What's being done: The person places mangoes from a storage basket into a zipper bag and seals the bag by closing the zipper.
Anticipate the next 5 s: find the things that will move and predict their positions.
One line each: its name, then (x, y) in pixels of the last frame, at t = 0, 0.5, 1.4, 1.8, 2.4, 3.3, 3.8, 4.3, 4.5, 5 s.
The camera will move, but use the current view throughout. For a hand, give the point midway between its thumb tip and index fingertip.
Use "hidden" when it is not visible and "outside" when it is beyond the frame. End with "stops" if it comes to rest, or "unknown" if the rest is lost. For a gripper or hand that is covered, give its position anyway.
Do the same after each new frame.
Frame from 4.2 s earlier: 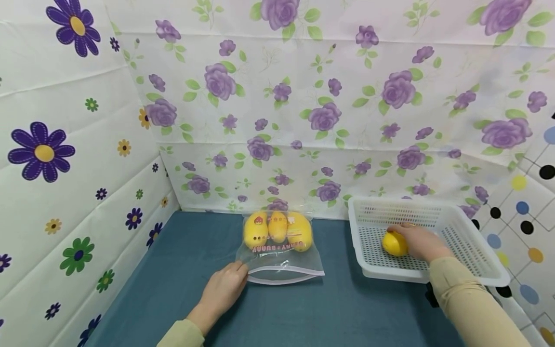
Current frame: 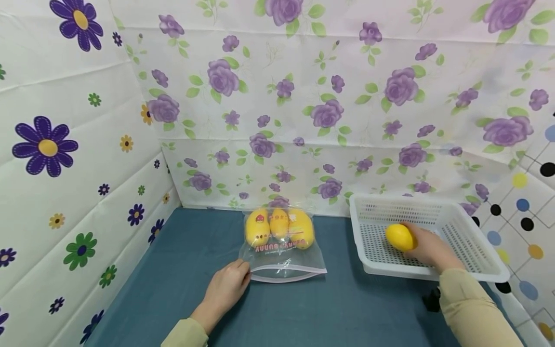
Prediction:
yellow mango: (401, 237) (401, 231) (390, 230) (388, 231) (380, 235) (361, 246) (349, 257) (341, 263) (338, 265) (329, 269)
right hand: (395, 237) (394, 230) (383, 228) (379, 229) (372, 233) (357, 246) (346, 256) (338, 262) (335, 264) (326, 269)

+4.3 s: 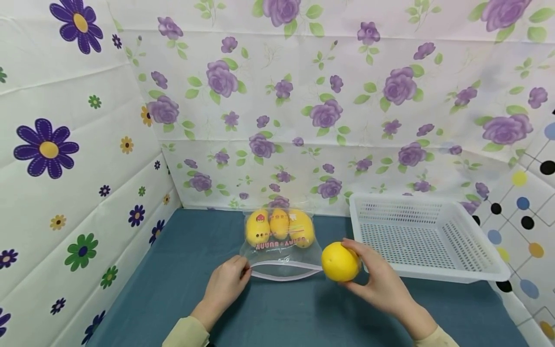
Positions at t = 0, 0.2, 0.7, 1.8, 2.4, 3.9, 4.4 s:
yellow mango: (341, 262) (337, 264) (329, 269) (300, 284) (287, 292) (280, 289) (282, 283)
right hand: (338, 261) (335, 264) (326, 269) (297, 283) (283, 291) (276, 287) (277, 282)

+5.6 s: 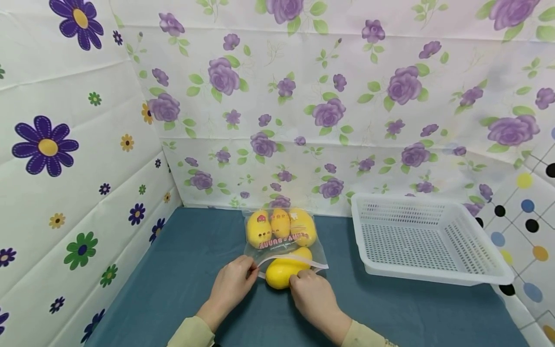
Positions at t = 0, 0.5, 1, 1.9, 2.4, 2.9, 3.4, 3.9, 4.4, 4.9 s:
yellow mango: (288, 269) (286, 264) (287, 256) stops
left hand: (255, 269) (255, 269) (256, 270) (254, 273) (251, 276) (248, 277) (245, 276) (248, 269) stops
right hand: (291, 282) (284, 284) (278, 277) (279, 284) (278, 283) (275, 277) (276, 283) (276, 282) (268, 273) (256, 266)

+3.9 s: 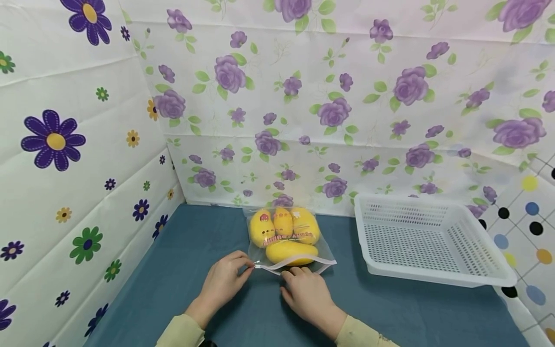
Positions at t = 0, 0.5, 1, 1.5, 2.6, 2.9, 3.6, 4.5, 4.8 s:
right hand: (279, 280) (271, 271) (259, 264) (258, 266) (263, 269) (264, 268) (267, 269) (277, 272) (282, 272)

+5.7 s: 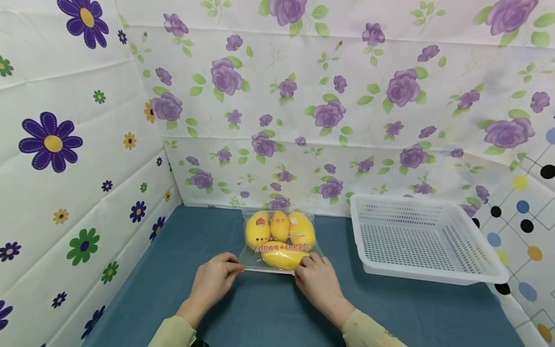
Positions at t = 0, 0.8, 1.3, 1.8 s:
right hand: (293, 272) (314, 273) stops

